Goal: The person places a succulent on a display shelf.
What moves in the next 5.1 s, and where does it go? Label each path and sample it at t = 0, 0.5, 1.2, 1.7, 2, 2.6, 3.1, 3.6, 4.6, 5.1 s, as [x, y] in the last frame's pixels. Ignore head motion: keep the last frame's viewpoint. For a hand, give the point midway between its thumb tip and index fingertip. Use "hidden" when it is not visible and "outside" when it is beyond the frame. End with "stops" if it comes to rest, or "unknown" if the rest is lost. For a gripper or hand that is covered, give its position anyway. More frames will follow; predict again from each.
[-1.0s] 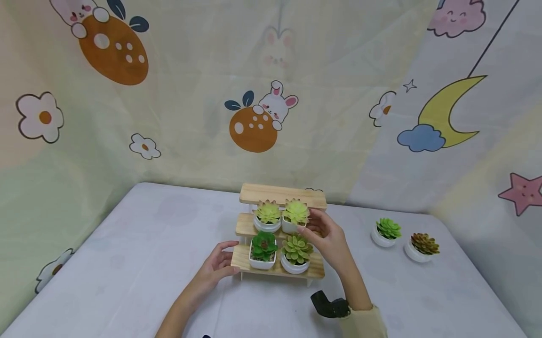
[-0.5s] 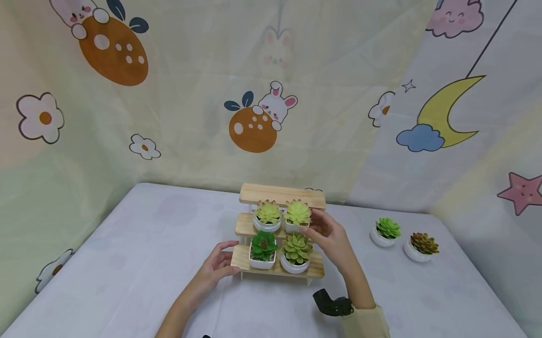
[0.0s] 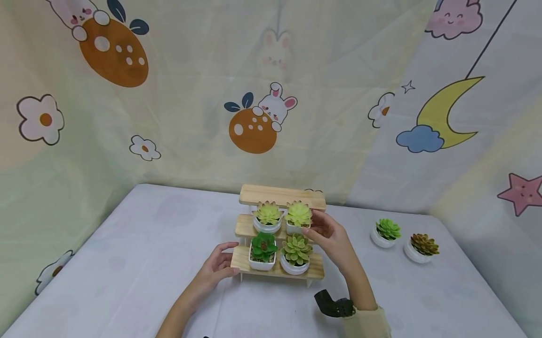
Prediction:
bright green succulent in round white pot: [386, 233] [386, 233] [386, 233] [386, 233] [386, 233] [386, 233] [386, 233] [386, 233] [377, 233] [375, 233]
right hand: [307, 221] [309, 221] [325, 218] [359, 218] [381, 220] [417, 226] [414, 229] [405, 233] [383, 239] [381, 239]

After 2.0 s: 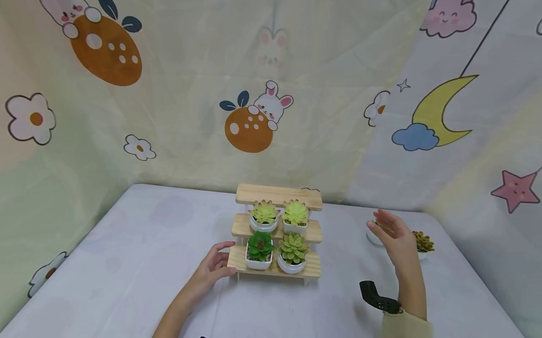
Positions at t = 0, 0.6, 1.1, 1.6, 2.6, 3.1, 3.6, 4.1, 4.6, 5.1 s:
bright green succulent in round white pot: [380, 232] [380, 232] [380, 232] [380, 232] [373, 231] [371, 231] [376, 225] [377, 212] [363, 203] [335, 195]
right hand: [377, 218] [412, 224] [409, 227] [401, 230] [379, 237] [377, 237] [381, 230] [381, 217] [368, 210] [338, 200]

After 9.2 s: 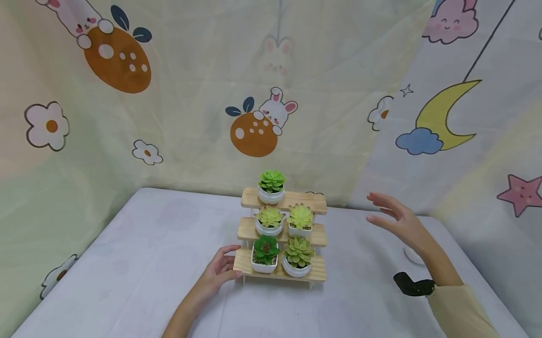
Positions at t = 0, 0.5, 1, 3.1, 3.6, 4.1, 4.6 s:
reddish-brown succulent in round white pot: [419, 252] [419, 252] [419, 252] [414, 244] [389, 216] [347, 195] [322, 191]
right hand: [372, 205] [410, 221] [440, 233] [423, 246] [392, 219] [349, 198] [324, 193]

